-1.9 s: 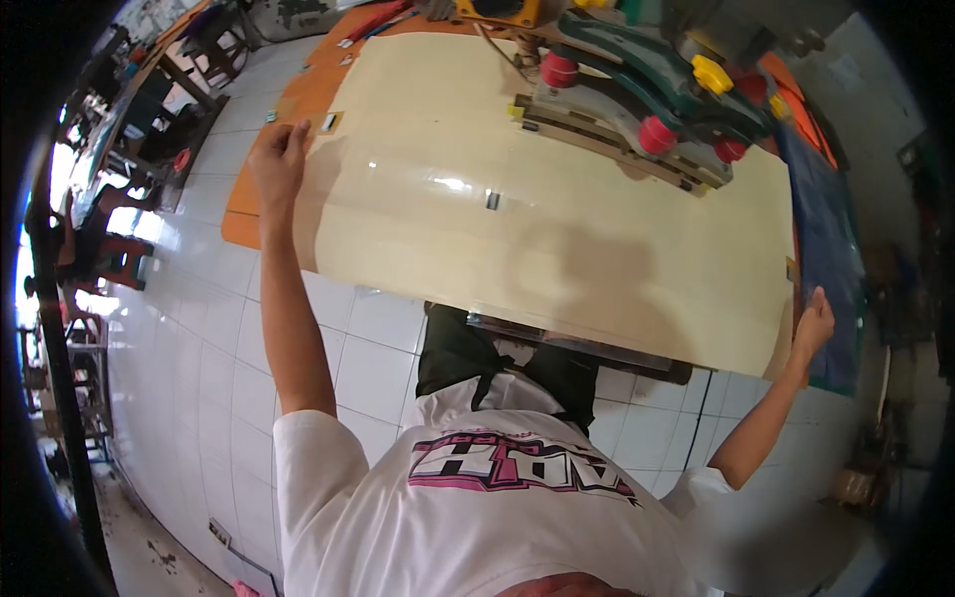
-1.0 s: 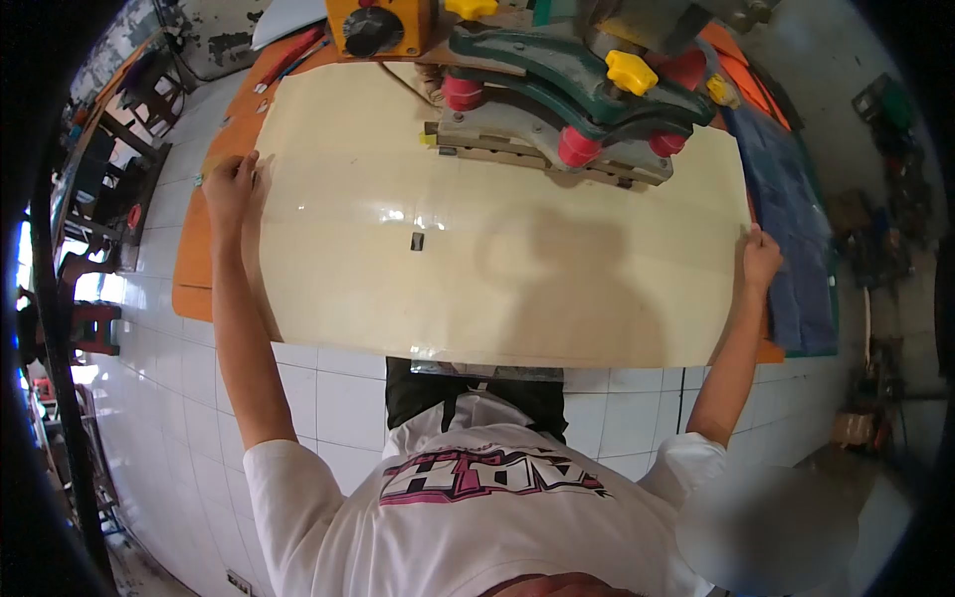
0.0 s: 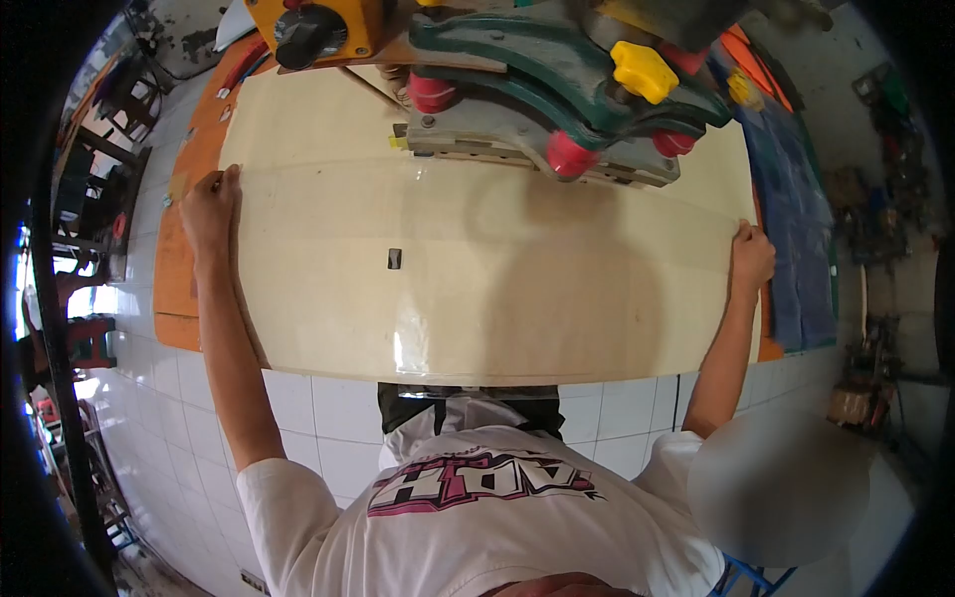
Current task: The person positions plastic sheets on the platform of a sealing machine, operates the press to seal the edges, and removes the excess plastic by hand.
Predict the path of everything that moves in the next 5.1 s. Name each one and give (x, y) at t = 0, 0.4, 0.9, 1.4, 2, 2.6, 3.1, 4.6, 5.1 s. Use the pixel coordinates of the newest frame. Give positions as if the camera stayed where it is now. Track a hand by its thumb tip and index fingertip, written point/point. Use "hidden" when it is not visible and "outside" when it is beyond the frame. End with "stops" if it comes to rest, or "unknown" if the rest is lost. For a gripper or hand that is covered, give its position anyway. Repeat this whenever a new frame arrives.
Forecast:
clear plastic sheet: (486, 281) (482, 277) (486, 283) (501, 291) (492, 289) (464, 278) (479, 281) (479, 280) (455, 281)
left hand: (234, 167)/(224, 179) (236, 166)/(224, 175) (238, 168)/(227, 182) (232, 166)/(217, 179) (237, 172)/(231, 177) (285, 173)/(240, 184) (289, 173)/(240, 182) (293, 171)/(247, 173) (292, 173)/(242, 175)
right hand: (744, 221)/(746, 230) (743, 220)/(745, 231) (747, 225)/(750, 232) (744, 225)/(751, 239) (739, 218)/(743, 239) (706, 213)/(724, 244) (697, 220)/(733, 233) (702, 219)/(738, 232) unknown

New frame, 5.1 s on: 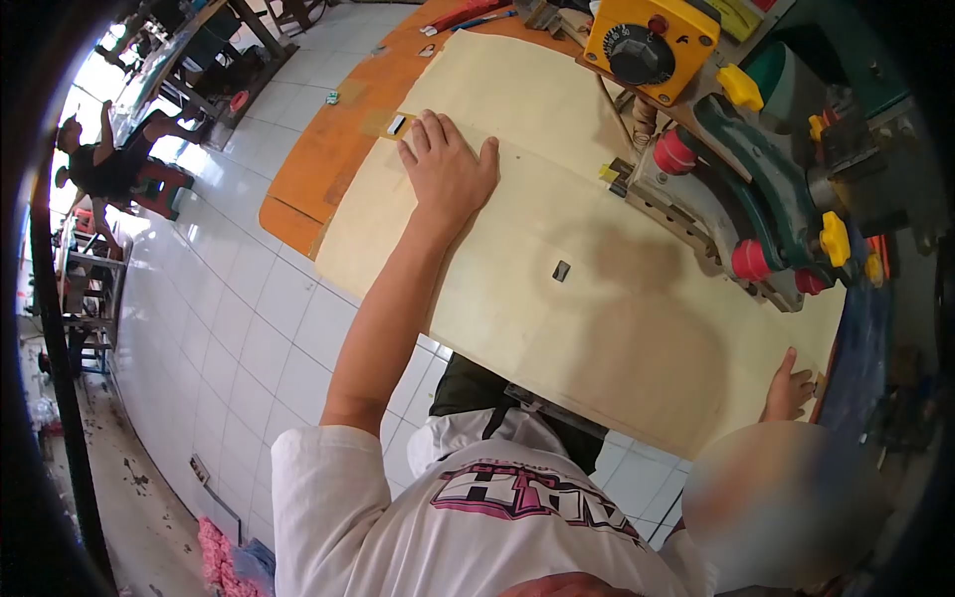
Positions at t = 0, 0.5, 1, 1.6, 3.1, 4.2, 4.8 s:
clear plastic sheet: (592, 313) (604, 315) (591, 311) (590, 308) (620, 324) (610, 314) (587, 309)

